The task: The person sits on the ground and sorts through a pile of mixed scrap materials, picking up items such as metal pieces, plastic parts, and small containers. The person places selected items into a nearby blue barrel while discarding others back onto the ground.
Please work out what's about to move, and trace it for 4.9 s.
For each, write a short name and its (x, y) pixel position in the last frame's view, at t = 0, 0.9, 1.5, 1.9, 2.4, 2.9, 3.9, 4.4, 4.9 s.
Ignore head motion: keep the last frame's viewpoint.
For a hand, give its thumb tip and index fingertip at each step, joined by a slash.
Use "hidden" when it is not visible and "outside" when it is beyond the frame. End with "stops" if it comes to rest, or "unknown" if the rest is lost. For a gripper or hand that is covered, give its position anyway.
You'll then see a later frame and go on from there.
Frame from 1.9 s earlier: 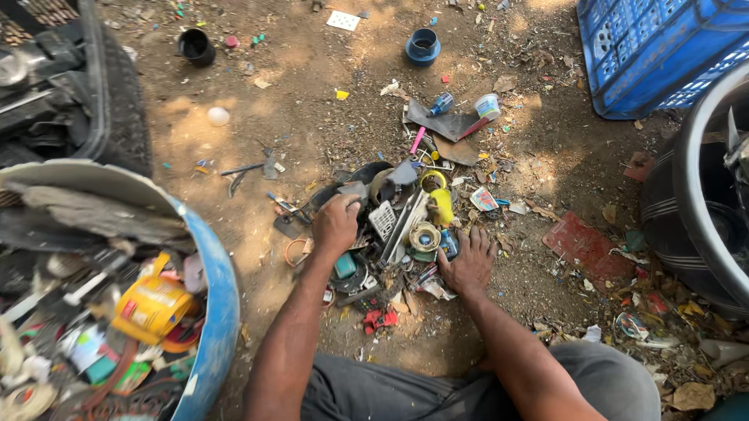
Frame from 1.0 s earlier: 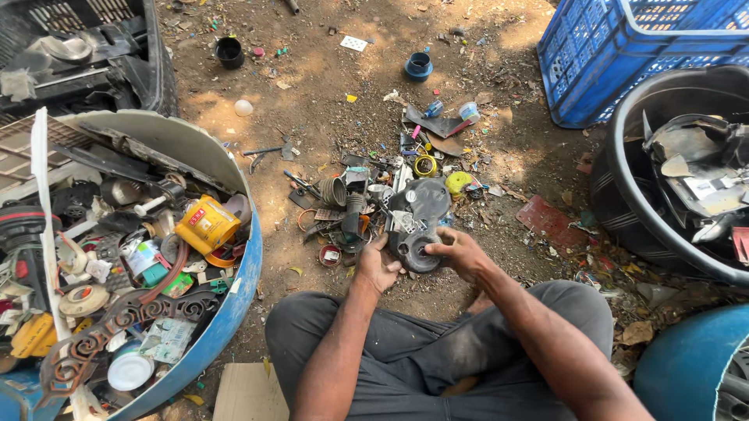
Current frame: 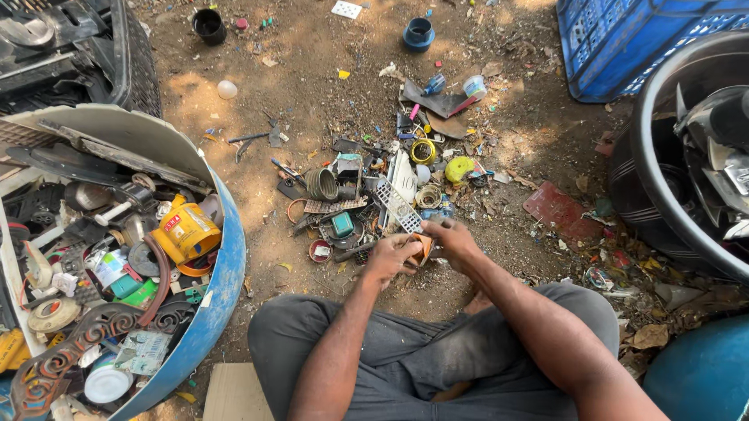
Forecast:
white perforated plastic strip: (398, 207) (398, 207) (398, 207) (398, 207) (398, 207) (398, 207) (382, 211) (389, 228) (324, 210)
grey and orange plastic part: (419, 248) (409, 253) (424, 249) (420, 239) (416, 251) (429, 243) (413, 257) (419, 270) (292, 238)
black plastic keypad piece: hidden hidden hidden (340, 185) (365, 212) (381, 234) hidden hidden (254, 208)
left hand: (418, 244)/(418, 239) (374, 233)/(374, 225) (363, 214)/(354, 203) (346, 198)/(333, 184) (371, 216)/(363, 206) (367, 244)/(368, 232) (393, 236)/(393, 226) (414, 247)/(408, 232) (258, 224)/(265, 206)
right hand: (427, 223)/(433, 220) (409, 247)/(410, 230) (410, 243)/(421, 210) (416, 235)/(417, 213) (414, 241)/(416, 223) (421, 228)/(432, 207) (410, 222)/(417, 212) (416, 228)/(415, 227) (467, 180)/(459, 183)

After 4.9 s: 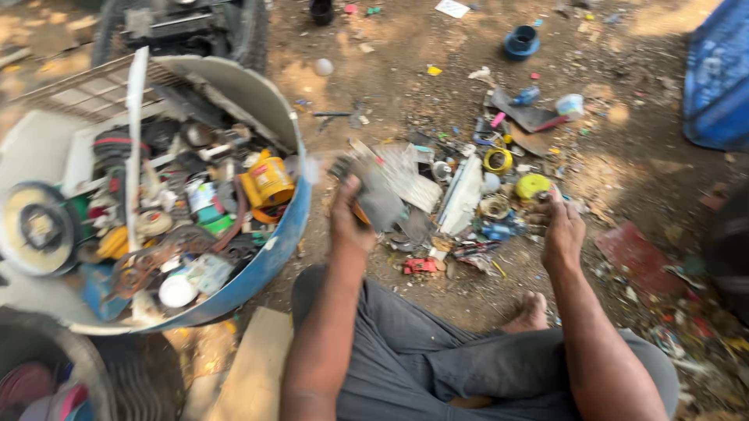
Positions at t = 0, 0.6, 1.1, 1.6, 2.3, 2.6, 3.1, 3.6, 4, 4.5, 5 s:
white perforated plastic strip: (410, 187) (135, 126) (135, 126) (135, 126) (135, 126) (135, 126) hidden hidden hidden hidden hidden
black plastic keypad piece: (348, 171) (141, 186) (141, 186) (141, 186) (141, 186) hidden hidden hidden hidden hidden hidden
broken white clock face: (461, 194) (461, 194) (461, 194) (476, 193) (274, 101) (136, 150) stops
ribbed grey-green pipe piece: (402, 163) (402, 163) (402, 163) (402, 163) (402, 163) (405, 158) (470, 243) outside hidden hidden hidden
round yellow plastic lid: (532, 187) (532, 187) (532, 187) (532, 187) (532, 187) (532, 187) (532, 187) (532, 187) (548, 185) (529, 202) (576, 210)
left hand: (350, 184)/(359, 171) (204, 167)/(172, 150) (167, 175)/(109, 145) (468, 205)/(461, 194) (314, 129)/(309, 124) (417, 169)/(386, 146) (460, 252)/(472, 222) (436, 205)/(427, 195) (452, 214)/(444, 203) (456, 217)/(449, 208) (453, 220)/(447, 212)
right hand: (554, 195)/(544, 197) (507, 213)/(507, 208) (506, 218)/(511, 209) (499, 227)/(503, 215) (492, 223)/(497, 214) (488, 232)/(495, 220) (472, 257)/(470, 220) outside (531, 205)/(545, 191) (581, 203)/(585, 202) (568, 219)/(580, 220)

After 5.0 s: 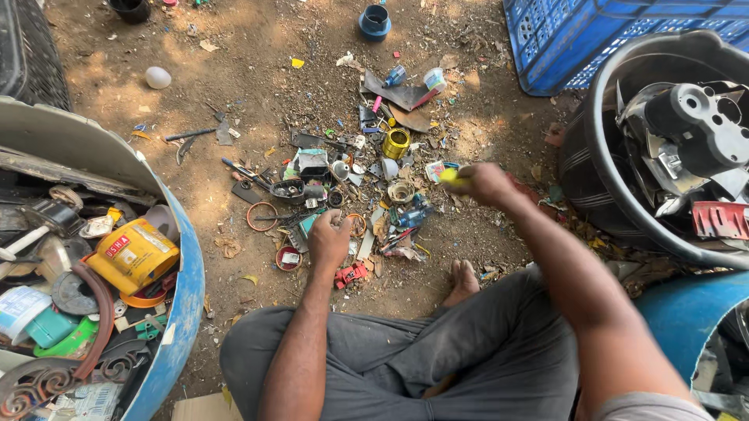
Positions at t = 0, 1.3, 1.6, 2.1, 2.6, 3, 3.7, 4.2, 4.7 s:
clear blue plastic bottle: (410, 216) (342, 223) (344, 227) (342, 218) (326, 213) (289, 218) outside stops
shiny gold ring container: (396, 143) (396, 143) (396, 143) (392, 141) (395, 131) (320, 201) outside stops
translucent white plastic dome: (390, 168) (390, 168) (390, 168) (384, 166) (381, 162) (323, 234) hidden hidden hidden
round beige lid: (400, 191) (395, 188) (385, 197) (366, 215) (366, 215) (359, 214) (347, 213) (323, 216) (289, 246)
small teal box: (308, 226) (308, 226) (308, 226) (308, 226) (308, 226) (308, 226) (308, 226) (308, 226) (322, 204)
left hand: (347, 225)/(338, 217) (352, 219)/(352, 208) (352, 218)/(354, 207) (355, 218)/(350, 207) (347, 214)/(341, 214) (303, 215)/(302, 206) (271, 234)/(271, 224) (276, 226)/(277, 228) (274, 223)/(280, 220)
right hand: (448, 189)/(457, 185) (388, 202)/(388, 200) (398, 195)/(398, 195) (384, 169)/(395, 159) (394, 154)/(392, 149) (332, 225)/(330, 206) (346, 211)/(350, 200) (326, 209)/(325, 206) (326, 211)/(330, 194)

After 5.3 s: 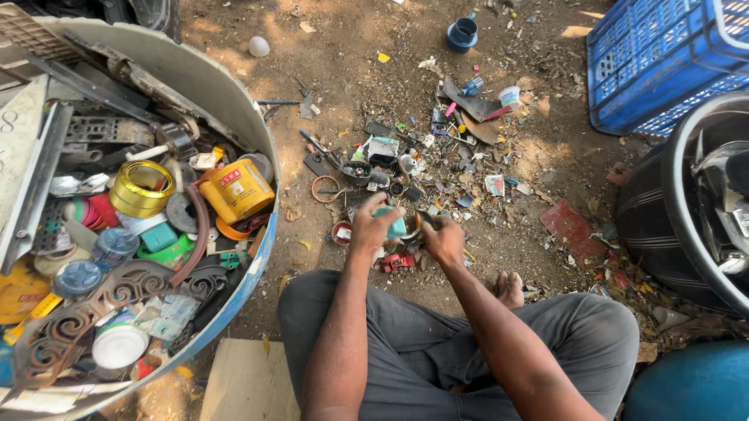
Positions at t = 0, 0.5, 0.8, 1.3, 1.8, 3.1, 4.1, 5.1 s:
small teal box: (392, 222) (366, 210) (368, 210) (135, 221) (186, 236) stops
orange jar lid: hidden (401, 220) (425, 215) (139, 166) (128, 125) stops
curved grey plastic piece: (412, 230) (353, 181) (356, 180) (15, 141) (19, 166) stops
red plastic toy vehicle: (397, 262) (397, 262) (397, 262) (381, 264) (425, 242) (419, 243) (60, 213) (60, 213)
left hand: (399, 212)/(382, 195) (371, 196)/(360, 196) (375, 196)/(362, 192) (124, 242)/(104, 229) (282, 223)/(256, 211) (364, 219)/(346, 215) (295, 212)/(295, 208) (302, 203)/(300, 210)
right hand: (423, 224)/(427, 220) (399, 228)/(409, 208) (430, 214)/(433, 208) (381, 243)/(371, 222) (431, 248)/(430, 243) (412, 245)/(412, 240) (396, 186)/(391, 183) (349, 181)/(350, 178)

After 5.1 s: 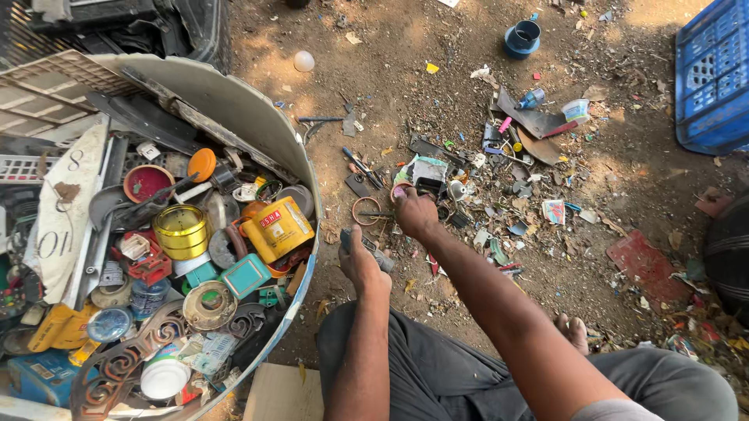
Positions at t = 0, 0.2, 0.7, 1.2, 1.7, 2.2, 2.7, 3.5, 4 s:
thin orange bangle: (366, 210) (366, 210) (385, 204) (368, 168) (128, 245) stops
wide decorated orange bangle: (401, 193) (397, 185) (388, 201) (369, 157) (100, 164) stops
long dark grey plastic piece: (366, 250) (363, 252) (368, 250) (374, 217) (126, 287) stops
left hand: (354, 229)/(351, 233) (351, 230)/(347, 234) (356, 227)/(351, 230) (315, 217)/(350, 187) (396, 232)/(407, 233) (407, 217)/(408, 221) (408, 215)/(416, 223) (382, 217)/(394, 218) (397, 225)/(394, 227)
right hand: (401, 204)/(401, 201) (388, 203)/(391, 201) (382, 221)/(389, 207) (365, 187)/(378, 180) (447, 189)/(445, 184) (467, 209)/(473, 205) (451, 228)/(449, 233) (451, 244)/(446, 241) (445, 224)/(451, 219)

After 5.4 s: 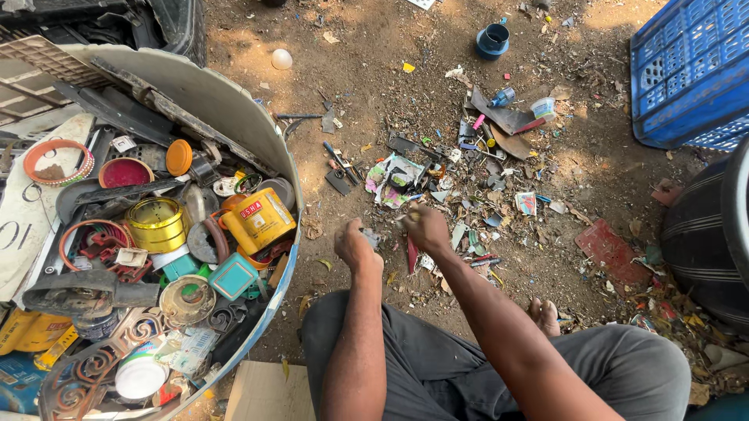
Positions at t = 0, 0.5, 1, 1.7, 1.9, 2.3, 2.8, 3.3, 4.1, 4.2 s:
tapered pink plastic strip: (411, 254) (411, 254) (483, 251) (613, 247) (689, 281) outside hidden hidden hidden hidden
red and white wrapper: (482, 267) (482, 267) (482, 267) (482, 267) (482, 267) (482, 267) (481, 253) (602, 223) (594, 183) (594, 183)
left hand: (356, 220)/(354, 222) (272, 229)/(254, 213) (382, 240)/(383, 233) (423, 250)/(424, 242) (420, 250)/(422, 250) (418, 224)/(411, 220) (429, 249)/(427, 249) (439, 227)/(438, 235) (444, 231)/(444, 232) (446, 235)/(445, 236)
right hand: (407, 221)/(407, 219) (297, 222)/(298, 208) (415, 259)/(403, 247) (593, 259)/(598, 254) (735, 288)/(729, 291) (735, 242)/(722, 241) (498, 253)/(504, 261) (629, 227)/(626, 236) (485, 240)/(485, 226) (470, 246)/(470, 232)

